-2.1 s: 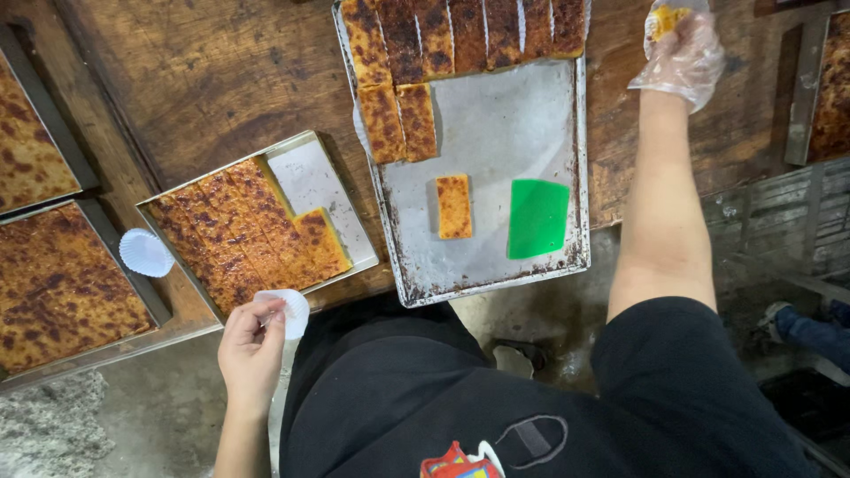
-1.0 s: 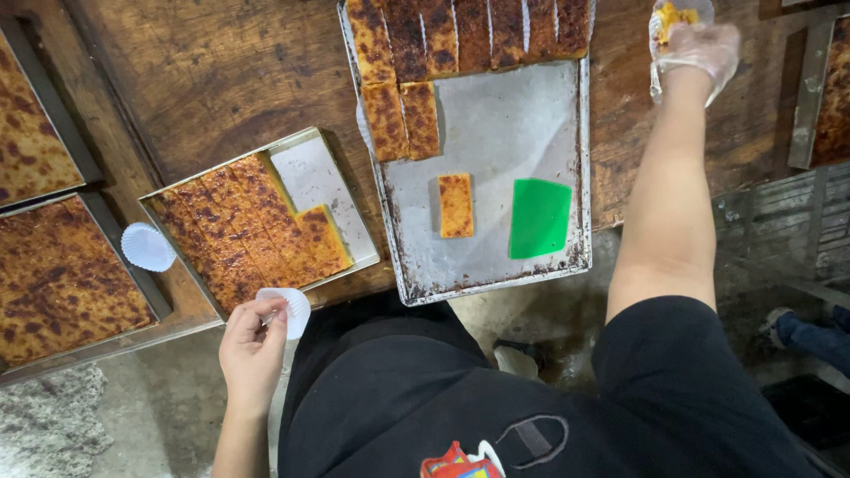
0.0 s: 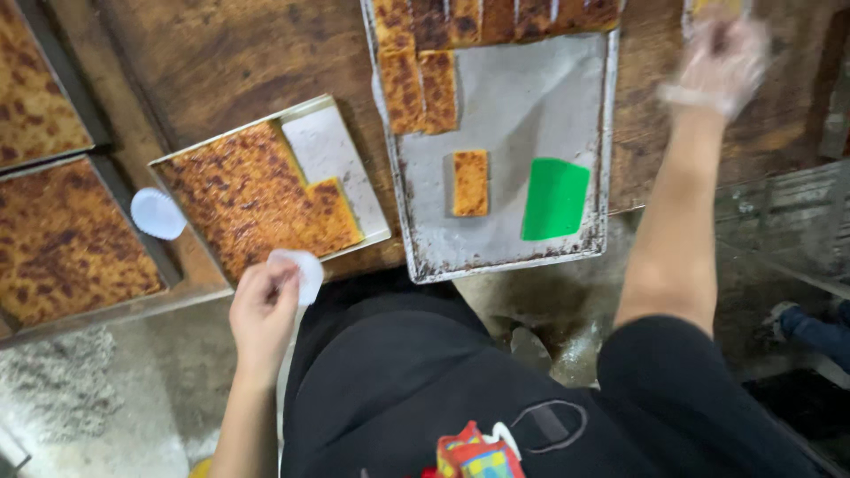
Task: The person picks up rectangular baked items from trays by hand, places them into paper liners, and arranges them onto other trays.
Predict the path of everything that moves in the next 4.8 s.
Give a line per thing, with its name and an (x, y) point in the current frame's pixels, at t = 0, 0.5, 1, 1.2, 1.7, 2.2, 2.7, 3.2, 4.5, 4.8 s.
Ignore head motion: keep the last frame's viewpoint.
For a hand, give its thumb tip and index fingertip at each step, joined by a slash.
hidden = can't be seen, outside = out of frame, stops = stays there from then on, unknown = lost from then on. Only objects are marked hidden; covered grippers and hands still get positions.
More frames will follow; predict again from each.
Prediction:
rectangular baked cake slice: (470, 183) (447, 188) (424, 210) (407, 218) (396, 219) (459, 163) (459, 109) (432, 124) stops
rectangular baked cake slice: (335, 214) (335, 214) (335, 214) (335, 214) (335, 214) (335, 214) (335, 214) (335, 214) (336, 220) (380, 223)
white paper liner: (297, 275) (358, 220) (389, 200) (400, 192) (412, 201) (485, 156) hidden hidden hidden hidden
white paper liner: hidden hidden hidden hidden hidden hidden hidden hidden (213, 251) (264, 215)
left hand: (292, 277)/(291, 271) (339, 228)/(354, 208) (389, 211)/(398, 190) (405, 209)/(392, 163) (388, 180)/(416, 163) (469, 138)/(445, 104) (214, 240)/(184, 213) (223, 227)/(208, 210) (205, 244)/(199, 238) (247, 224)/(263, 208)
right hand: (700, 30)/(715, 25) (440, 194)/(469, 173) (447, 196)/(438, 173) (435, 197)/(425, 170) (419, 205)/(436, 157) (503, 148)/(492, 132) (476, 138)/(493, 69) (416, 193)/(412, 164) (400, 156)/(393, 160) (473, 159)/(441, 158)

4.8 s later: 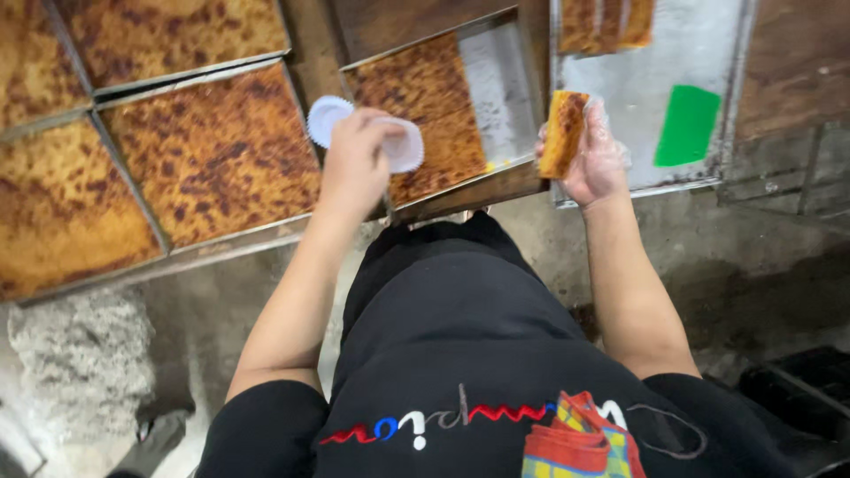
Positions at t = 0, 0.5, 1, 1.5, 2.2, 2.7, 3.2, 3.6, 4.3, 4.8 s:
rectangular baked cake slice: (562, 134) (672, 141) (631, 144) (639, 137) (685, 105) (674, 48) (667, 36) stops
rectangular baked cake slice: (450, 69) (450, 69) (450, 69) (450, 69) (450, 69) (450, 69) (450, 69) (450, 69) (424, 91) (418, 95)
white paper liner: (397, 145) (546, 136) (559, 130) (556, 143) (624, 126) hidden hidden hidden hidden hidden
white paper liner: hidden hidden hidden hidden hidden hidden hidden hidden (320, 128) (327, 183)
left hand: (377, 154)/(399, 136) (524, 157)/(542, 131) (535, 130)/(553, 128) (533, 132)/(547, 112) (631, 105)/(595, 68) (417, 159)/(405, 128) (323, 203)/(308, 185) (342, 148)/(331, 130) (336, 150)/(331, 149) (323, 175)/(316, 173)
right hand: (603, 104)/(559, 107) (651, 121)/(592, 114) (614, 120)/(581, 100) (593, 128)/(598, 85) (664, 115)/(627, 101) (596, 117)/(641, 38) (627, 101)/(646, 32) (550, 136)/(545, 117) (447, 79)/(474, 64) (449, 64)/(464, 63)

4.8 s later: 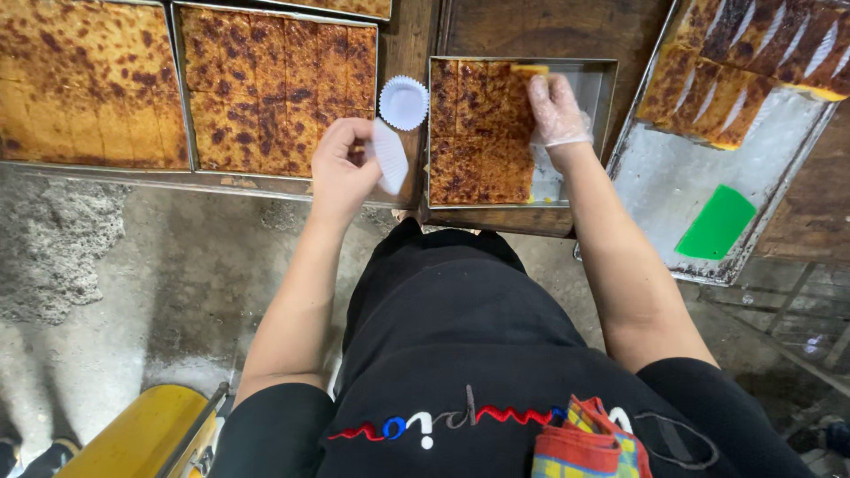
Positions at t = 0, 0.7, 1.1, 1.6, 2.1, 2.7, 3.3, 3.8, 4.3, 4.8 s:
rectangular baked cake slice: (527, 100) (554, 105) (601, 90) (646, 120) (573, 187) (583, 257) (713, 178) (748, 180) (793, 147) (733, 133)
white paper liner: (388, 155) (429, 183) (385, 223) (340, 264) (302, 299) (478, 150) (590, 164) (610, 170) hidden hidden
left hand: (387, 146)/(381, 142) (440, 141)/(449, 140) (544, 127)/(534, 106) (542, 117)/(534, 110) (276, 248)/(264, 237) (489, 152)/(485, 143) (569, 152)/(590, 137) (604, 154)/(621, 136) (741, 170)/(741, 102) (354, 147)/(339, 112)
right hand: (531, 80)/(538, 84) (577, 78)/(555, 74) (607, 85)/(580, 65) (619, 103)/(602, 70) (593, 112)/(557, 92) (584, 163)/(538, 131) (666, 162)/(655, 119) (649, 187)/(674, 151) (720, 151)/(713, 134) (669, 172)/(720, 117)

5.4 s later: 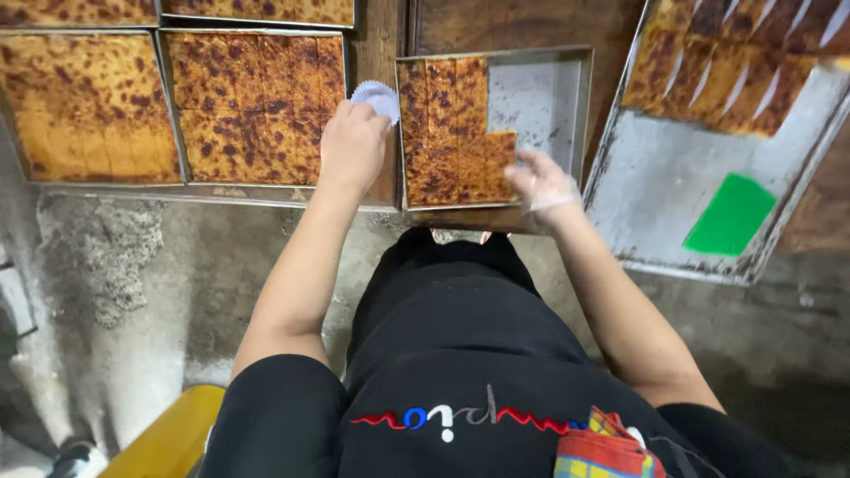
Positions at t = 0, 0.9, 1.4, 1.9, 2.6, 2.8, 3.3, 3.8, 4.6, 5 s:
green plastic scraper: (730, 215) (730, 180) (641, 138) (532, 144) (523, 144) stops
rectangular baked cake slice: (501, 167) (501, 167) (501, 167) (501, 167) (516, 160) (522, 157) (531, 154) (596, 156) (668, 151) (730, 159)
white paper liner: (376, 102) (370, 158) (421, 185) (428, 198) (426, 189) (430, 194) (437, 140) (572, 137) (770, 144) outside
left hand: (385, 129)/(384, 128) (358, 163)/(352, 159) (407, 182)/(407, 163) (435, 194)/(431, 187) (437, 192)/(440, 189) (438, 190)/(438, 189) (446, 142)/(451, 113) (533, 132)/(545, 128) (586, 138)/(603, 145) (656, 141)/(660, 122)
right hand: (512, 178)/(521, 161) (742, 175)/(785, 165) (655, 156)/(664, 139) (547, 150)/(561, 137) (505, 157)/(532, 155) (517, 144)/(537, 147) (593, 122)/(532, 130) (616, 140)/(572, 127) (658, 151)/(679, 107) (771, 161)/(749, 136)

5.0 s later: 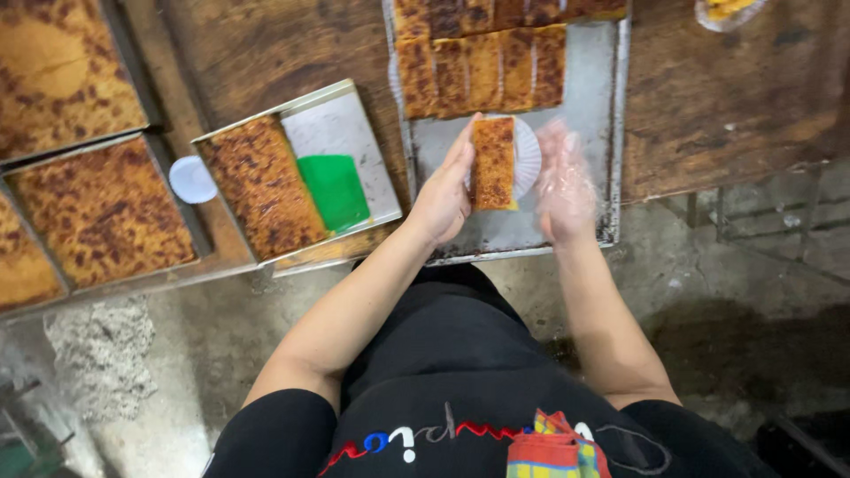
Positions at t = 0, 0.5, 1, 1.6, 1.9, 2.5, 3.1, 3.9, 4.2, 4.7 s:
green plastic scraper: (333, 191) (333, 191) (333, 191) (343, 183) (316, 142) (284, 142) stops
rectangular baked cake slice: (493, 163) (589, 88) (561, 67) (581, 61) stops
rectangular baked cake slice: (274, 147) (274, 147) (274, 147) (274, 147) (274, 147) (274, 147) (283, 135) (311, 131) (277, 150) (347, 148)
white paper liner: (514, 158) (605, 83) hidden hidden hidden hidden hidden (600, 53) stops
white paper liner: hidden hidden hidden (168, 176) (80, 183) (183, 213) (161, 236) (147, 221) (232, 162) (317, 153)
left hand: (464, 147)/(479, 122) (566, 145)/(552, 81) (205, 223)/(185, 205) (227, 183)/(228, 180) (179, 193)/(176, 189) (239, 221)/(249, 220) (224, 229)/(224, 219) (213, 203)/(217, 190) (282, 167)/(284, 143) (353, 137)/(378, 121)
right hand: (568, 142)/(558, 116) (591, 116)/(616, 75) (576, 116)/(587, 42) (387, 173)/(413, 144) (378, 116)/(387, 105) (344, 121)/(351, 92) (310, 123)/(348, 125) (337, 67)/(334, 106) (343, 102)/(320, 96) (392, 121)/(357, 110)

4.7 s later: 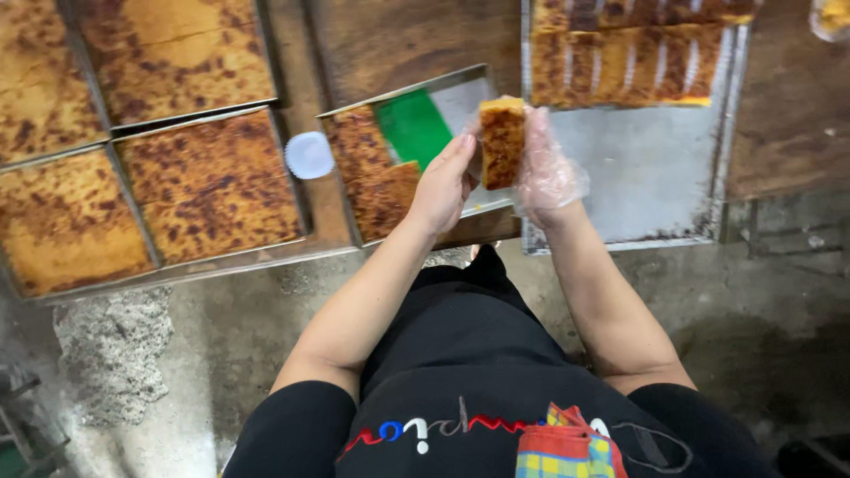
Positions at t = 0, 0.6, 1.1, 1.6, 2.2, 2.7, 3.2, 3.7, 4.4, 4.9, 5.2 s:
green plastic scraper: (416, 129) (416, 129) (416, 129) (416, 129) (416, 129) (432, 145) (446, 180) (451, 175) (455, 169) stops
rectangular baked cake slice: (501, 143) (690, 145) (740, 88) (705, 78) (747, 64) stops
rectangular baked cake slice: (408, 193) (408, 193) (408, 193) (408, 193) (408, 193) (408, 193) (408, 193) (408, 193) (437, 191) (448, 194) (470, 179)
white paper liner: (479, 146) (702, 159) (765, 95) hidden hidden hidden (769, 53) stops
white paper liner: hidden hidden hidden hidden hidden (320, 165) (324, 176) (399, 260) (403, 252) (405, 253) (384, 225)
left hand: (467, 140)/(488, 127) (672, 129)/(674, 107) (744, 82)/(690, 61) (514, 132)/(521, 108) (340, 185)/(336, 165) (327, 185)/(326, 188) (320, 203)/(317, 198) (391, 236)/(385, 215) (402, 236)/(397, 206) (401, 240)/(398, 206) (369, 224)/(362, 208)
right hand: (543, 119)/(495, 110) (717, 150)/(689, 139) (779, 74)/(764, 67) (673, 137)/(719, 63) (571, 173)/(564, 148) (461, 146)/(472, 137) (466, 184)/(483, 170) (466, 184)/(489, 176) (447, 179)/(464, 175) (451, 160)/(456, 176) (513, 136)/(483, 142)

